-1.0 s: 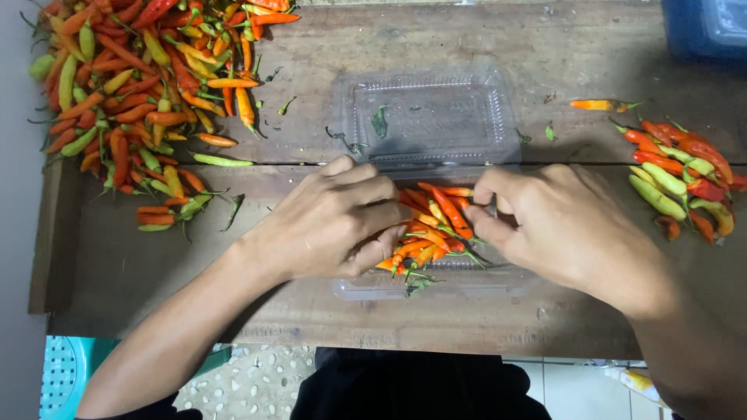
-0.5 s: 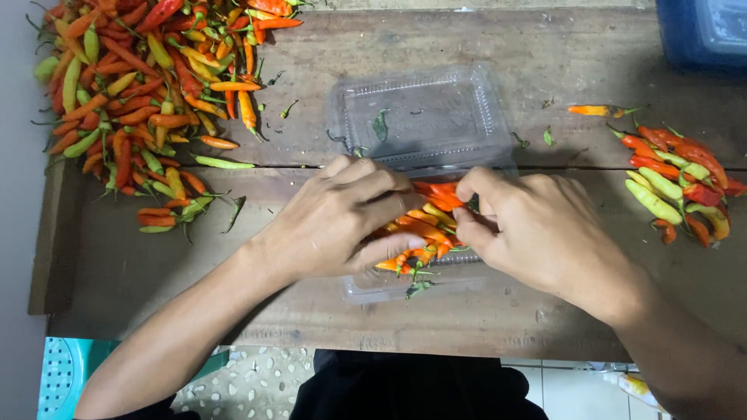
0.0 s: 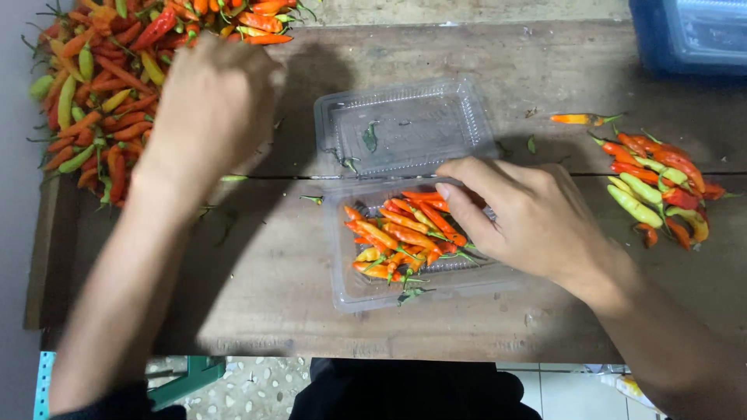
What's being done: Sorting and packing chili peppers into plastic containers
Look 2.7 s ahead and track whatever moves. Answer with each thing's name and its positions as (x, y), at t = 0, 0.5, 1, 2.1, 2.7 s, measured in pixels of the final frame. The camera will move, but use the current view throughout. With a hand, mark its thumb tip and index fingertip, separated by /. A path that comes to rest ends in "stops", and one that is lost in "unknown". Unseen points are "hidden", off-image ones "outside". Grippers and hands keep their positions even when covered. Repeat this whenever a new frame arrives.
left hand: (268, 87)/(267, 96) (262, 38)/(239, 31) (293, 6)/outside (249, 54)/(253, 18) (354, 35)/outside
right hand: (449, 189)/(444, 176) (451, 189)/(448, 188) stops

